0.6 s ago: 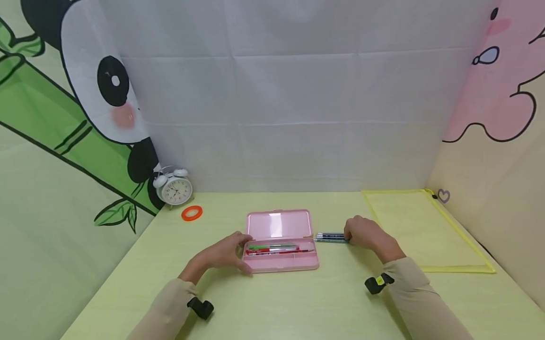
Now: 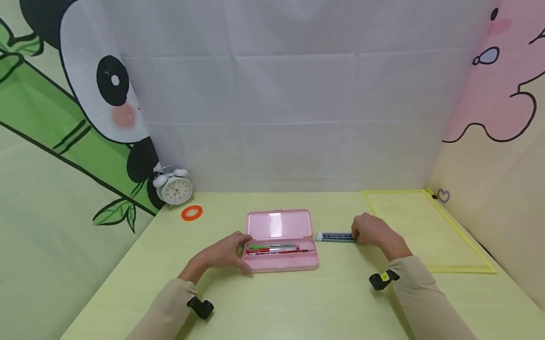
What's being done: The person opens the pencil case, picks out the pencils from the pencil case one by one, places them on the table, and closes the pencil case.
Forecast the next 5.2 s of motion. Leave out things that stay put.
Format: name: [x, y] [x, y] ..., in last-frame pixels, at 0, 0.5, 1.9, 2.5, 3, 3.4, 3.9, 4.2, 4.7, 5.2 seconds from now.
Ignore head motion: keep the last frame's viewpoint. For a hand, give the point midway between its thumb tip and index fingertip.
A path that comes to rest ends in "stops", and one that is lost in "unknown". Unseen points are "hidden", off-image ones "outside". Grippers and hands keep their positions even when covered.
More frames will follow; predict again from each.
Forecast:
right hand: [348, 239] [351, 238] [352, 239] [323, 237] [295, 246] [293, 249] [291, 247] [289, 247] [282, 245] [273, 246]

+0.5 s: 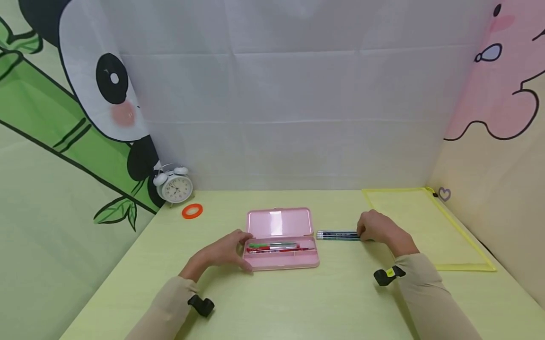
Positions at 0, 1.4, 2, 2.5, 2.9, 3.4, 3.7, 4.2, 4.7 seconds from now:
right hand: [351, 237] [352, 237] [323, 235] [296, 244] [293, 247] [292, 245] [290, 245] [283, 243] [273, 245]

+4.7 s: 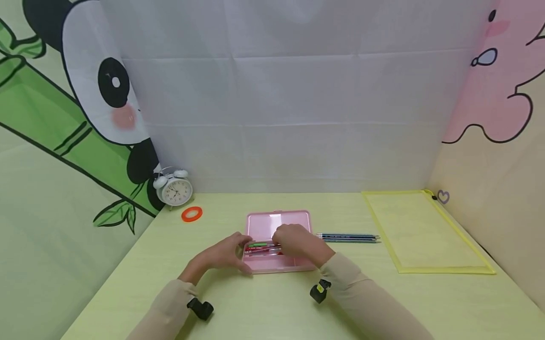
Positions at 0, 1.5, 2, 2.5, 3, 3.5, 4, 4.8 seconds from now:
red striped pencil: [278, 246] [337, 230] [346, 237] [344, 244] [343, 243] [343, 243] [344, 244] [355, 246]
right hand: [272, 247] [329, 232] [341, 236] [339, 240] [336, 241] [337, 241] [338, 242] [347, 236]

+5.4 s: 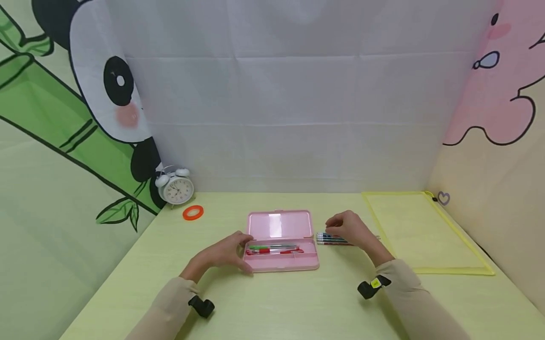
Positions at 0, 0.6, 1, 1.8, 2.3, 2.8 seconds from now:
left hand: [246, 254] [246, 251] [242, 242] [247, 242] [249, 247] [251, 249]
right hand: [318, 228] [307, 227] [307, 223] [308, 246] [307, 254] [307, 255]

